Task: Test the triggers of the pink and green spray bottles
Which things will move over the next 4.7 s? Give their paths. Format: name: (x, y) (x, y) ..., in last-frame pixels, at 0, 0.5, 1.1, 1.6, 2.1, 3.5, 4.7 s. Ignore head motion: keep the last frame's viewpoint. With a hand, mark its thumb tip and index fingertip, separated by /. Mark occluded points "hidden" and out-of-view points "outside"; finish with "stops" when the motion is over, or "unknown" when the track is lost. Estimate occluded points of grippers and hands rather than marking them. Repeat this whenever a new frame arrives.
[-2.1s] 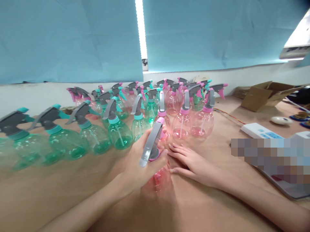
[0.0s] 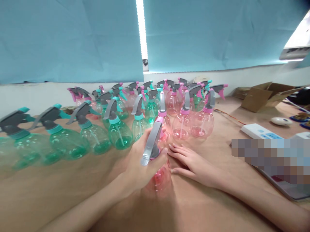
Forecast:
pink spray bottle with gray trigger head: (157, 161) (157, 161) (157, 161) (157, 161) (157, 161) hidden (160, 168)
left hand: (164, 149)/(162, 139) (162, 151)/(162, 142) (163, 152)/(168, 131) stops

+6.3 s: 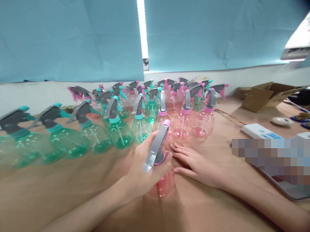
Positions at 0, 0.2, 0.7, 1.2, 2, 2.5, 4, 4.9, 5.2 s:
pink spray bottle with gray trigger head: (161, 166) (161, 166) (160, 166) (159, 167) (166, 166) (212, 157) (236, 115) (224, 118) (226, 119)
left hand: (169, 153)/(169, 142) (169, 153)/(169, 141) (166, 156)/(170, 143) (166, 154)/(168, 141) (173, 150)/(173, 142) (225, 141)/(217, 130) (199, 157)/(200, 148) stops
right hand: (174, 172)/(167, 152) (174, 172)/(167, 152) (174, 172)/(167, 152) (174, 172)/(167, 152) (184, 184)/(172, 159) unknown

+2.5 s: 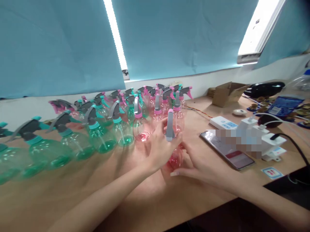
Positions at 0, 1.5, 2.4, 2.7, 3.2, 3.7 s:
pink spray bottle with gray trigger head: (173, 147) (199, 112) (192, 116) stops
left hand: (180, 133)/(175, 125) (174, 151)/(176, 144) (174, 151)/(176, 143) (174, 151)/(176, 144) (160, 164)/(162, 153) (108, 196)/(115, 175)

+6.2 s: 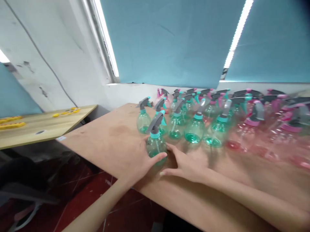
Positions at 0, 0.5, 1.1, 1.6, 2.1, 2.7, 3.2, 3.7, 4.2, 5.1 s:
green spray bottle with gray trigger head: (156, 143) (256, 159) (274, 160) (285, 155) (282, 154) (274, 152) (276, 151) (274, 152) (272, 152) (267, 154)
left hand: (163, 152)/(152, 135) (270, 166)/(244, 143) (280, 146)/(278, 142) (278, 148)/(281, 143) (275, 148)/(271, 146) (275, 145)/(279, 140) (273, 146)/(282, 140) (274, 146)/(279, 140) (278, 146)/(281, 139) (280, 153)/(279, 136)
right hand: (162, 174)/(163, 143) (241, 184)/(238, 148) (258, 197)/(245, 151) (269, 190)/(250, 165) (265, 172)/(248, 163) (256, 174)/(243, 155) (256, 173)/(246, 156) unknown

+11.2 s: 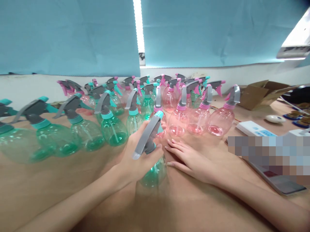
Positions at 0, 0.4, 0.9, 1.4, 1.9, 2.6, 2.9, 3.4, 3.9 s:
left hand: (161, 143)/(162, 135) (161, 143)/(162, 125) (162, 144)/(161, 127) (161, 142)/(162, 125) (160, 142)/(160, 123) (160, 144)/(164, 126) (160, 145)/(166, 127) (159, 146)/(164, 127) (158, 146)/(161, 134)

